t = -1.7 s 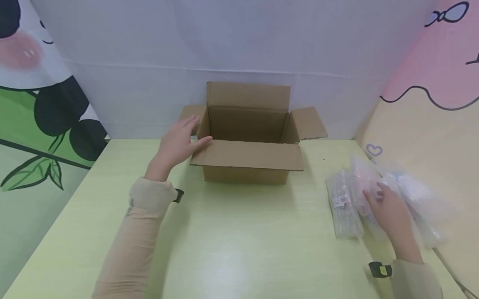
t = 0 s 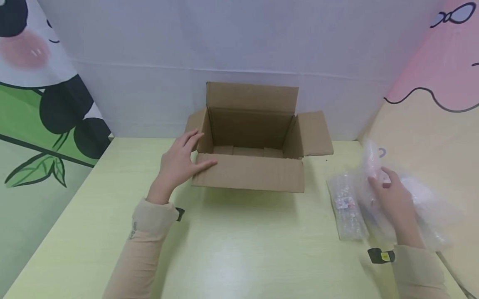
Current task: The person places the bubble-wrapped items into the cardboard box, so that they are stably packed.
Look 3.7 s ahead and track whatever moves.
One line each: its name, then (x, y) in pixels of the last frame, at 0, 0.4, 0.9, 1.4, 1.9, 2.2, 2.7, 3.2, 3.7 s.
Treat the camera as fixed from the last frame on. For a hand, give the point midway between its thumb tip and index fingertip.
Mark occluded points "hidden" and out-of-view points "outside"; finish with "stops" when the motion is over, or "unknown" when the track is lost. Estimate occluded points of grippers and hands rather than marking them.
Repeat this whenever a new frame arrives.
open cardboard box: (251, 147) (251, 150) (249, 151) (250, 149) (249, 147) (250, 149) (251, 155) (253, 165) (254, 175)
pink item in bubble wrap: (376, 179) (375, 143) (319, 115) (299, 116) (290, 119) (284, 121) (277, 118) (269, 125) (264, 137)
left hand: (204, 148) (202, 152) (199, 151) (196, 144) (194, 141) (194, 142) (194, 150) (192, 159) (191, 169)
right hand: (369, 171) (371, 145) (324, 132) (306, 132) (300, 133) (292, 132) (286, 126) (278, 132) (273, 139)

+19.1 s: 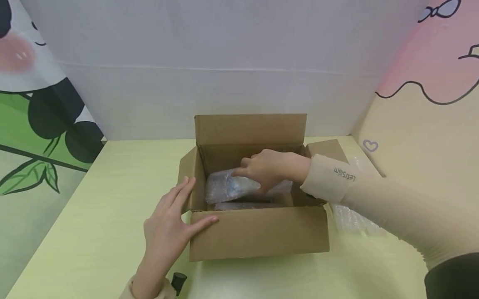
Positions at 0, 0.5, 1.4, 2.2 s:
right hand: (238, 185) (237, 191) (247, 168) (362, 132)

